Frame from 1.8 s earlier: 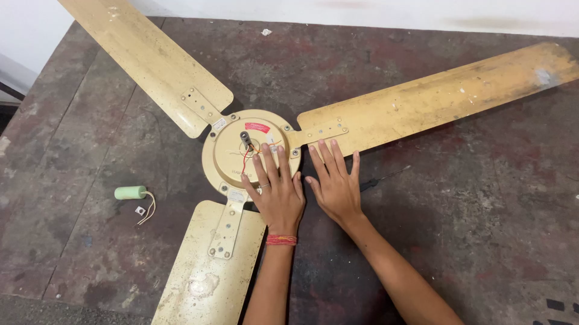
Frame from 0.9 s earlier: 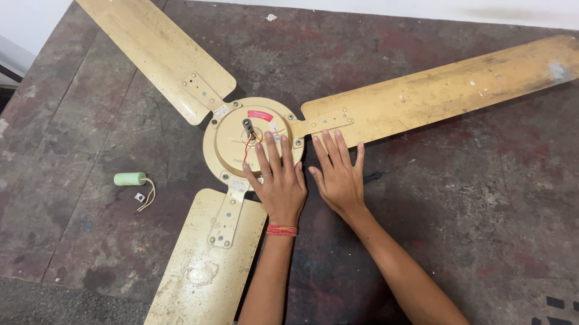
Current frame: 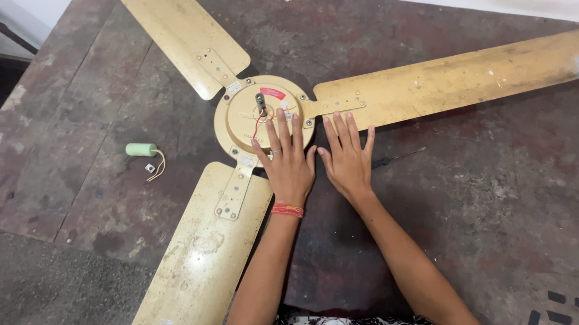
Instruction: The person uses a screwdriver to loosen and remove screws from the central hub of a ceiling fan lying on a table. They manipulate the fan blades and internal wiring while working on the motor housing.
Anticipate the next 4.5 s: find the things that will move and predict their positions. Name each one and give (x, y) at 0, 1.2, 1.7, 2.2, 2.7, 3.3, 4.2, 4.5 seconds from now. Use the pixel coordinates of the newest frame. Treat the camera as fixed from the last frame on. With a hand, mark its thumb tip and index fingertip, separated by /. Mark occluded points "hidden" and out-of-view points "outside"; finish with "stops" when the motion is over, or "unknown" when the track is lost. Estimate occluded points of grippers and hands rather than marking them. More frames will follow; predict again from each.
cream three-blade ceiling fan: (263, 120) (263, 129) (262, 130) (265, 134) stops
black-handled screwdriver: (385, 161) (385, 161) hidden hidden hidden (323, 136) (308, 108) (315, 126)
left hand: (314, 145)/(294, 114) (271, 123)/(263, 109) (268, 120)/(263, 118) (274, 124)/(266, 120) (272, 122)/(264, 115) (266, 129)/(262, 117) (245, 118)/(247, 113) (265, 123)/(280, 111)
right hand: (319, 150)/(327, 119) (334, 142)/(326, 129) (334, 145)/(328, 135) (348, 155)/(333, 140) (358, 172)/(342, 155) (311, 140)/(313, 125) (275, 106)/(283, 88) (291, 132)/(292, 112)

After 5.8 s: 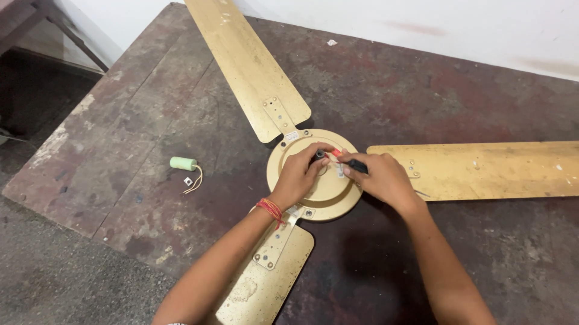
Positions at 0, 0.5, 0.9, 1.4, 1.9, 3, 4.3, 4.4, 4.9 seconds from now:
black-handled screwdriver: (371, 171) (417, 167) (386, 180) (370, 184) (350, 170) (339, 164) (429, 195) stops
left hand: (325, 160)/(330, 148) (319, 157)/(330, 150) (324, 159)/(327, 154) (302, 209)/(308, 153) (303, 203)/(288, 132) (297, 121)/(304, 115) (322, 148)/(323, 144) stops
right hand: (343, 172)/(342, 159) (389, 159)/(390, 144) (351, 181)/(350, 151) (332, 197)/(344, 159) (316, 179)/(322, 144) (305, 161)/(318, 156) (403, 174)/(397, 170) stops

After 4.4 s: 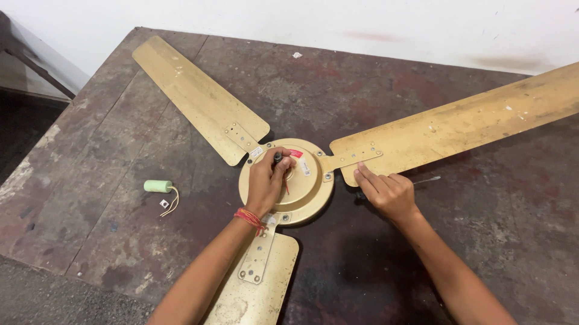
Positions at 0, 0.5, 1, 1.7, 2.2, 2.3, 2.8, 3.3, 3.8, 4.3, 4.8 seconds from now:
black-handled screwdriver: (390, 188) (390, 188) (390, 188) (390, 188) (390, 188) (374, 194) (379, 172) (344, 122) (324, 121) (309, 125) (320, 127)
left hand: (287, 158)/(289, 153) (289, 157)/(289, 153) (289, 154)/(288, 151) (292, 158)/(292, 151) (286, 161)/(287, 153) (285, 160)/(286, 154) (288, 150)/(292, 160) (281, 144)/(292, 159) stops
right hand: (369, 175)/(363, 171) (366, 173)/(363, 171) (365, 166)/(362, 165) (363, 177)/(359, 176) (364, 181)/(356, 177) (365, 180)/(356, 176) (365, 188)/(372, 157) (395, 90)/(367, 106) (353, 92)/(343, 116) (329, 95)/(323, 108) (343, 99)/(337, 120)

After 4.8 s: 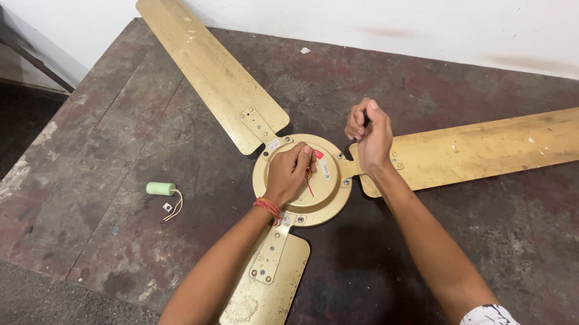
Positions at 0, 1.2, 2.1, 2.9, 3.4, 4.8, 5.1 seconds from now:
black-handled screwdriver: (356, 132) (372, 129) (326, 148) (351, 132) (346, 129) (357, 134) (351, 136)
right hand: (372, 102)/(364, 123) (406, 91)/(384, 116) (317, 120)/(316, 129) (367, 102)/(354, 109) (351, 102)/(347, 98) (358, 113)/(365, 105) (355, 119)/(351, 106)

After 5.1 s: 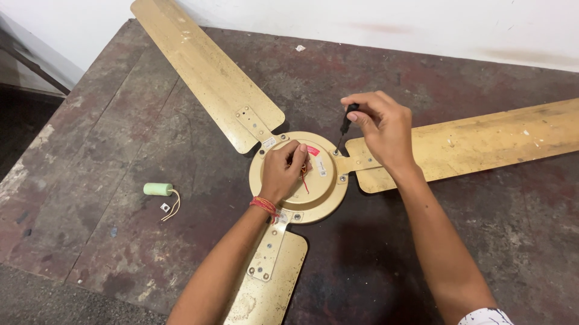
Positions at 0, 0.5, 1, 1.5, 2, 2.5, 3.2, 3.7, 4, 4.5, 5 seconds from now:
right hand: (350, 112)/(346, 100) (345, 114)/(343, 102) (358, 113)/(351, 99) (354, 115)/(353, 95) (342, 120)/(347, 94) (348, 116)/(354, 101) (345, 119)/(360, 93) (344, 119)/(354, 98) (350, 115)/(360, 94) (348, 115)/(353, 96) (353, 112)/(367, 109)

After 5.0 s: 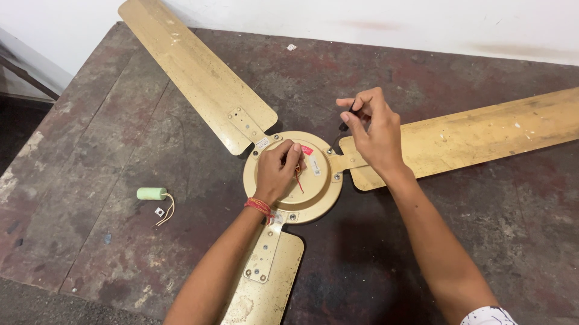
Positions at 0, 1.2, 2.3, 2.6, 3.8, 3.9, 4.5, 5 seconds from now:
right hand: (345, 110)/(359, 107) (341, 112)/(350, 97) (341, 112)/(339, 95) (328, 122)/(333, 101) (336, 113)/(340, 90) (338, 113)/(340, 95) (335, 114)/(337, 99) (331, 117)/(334, 105)

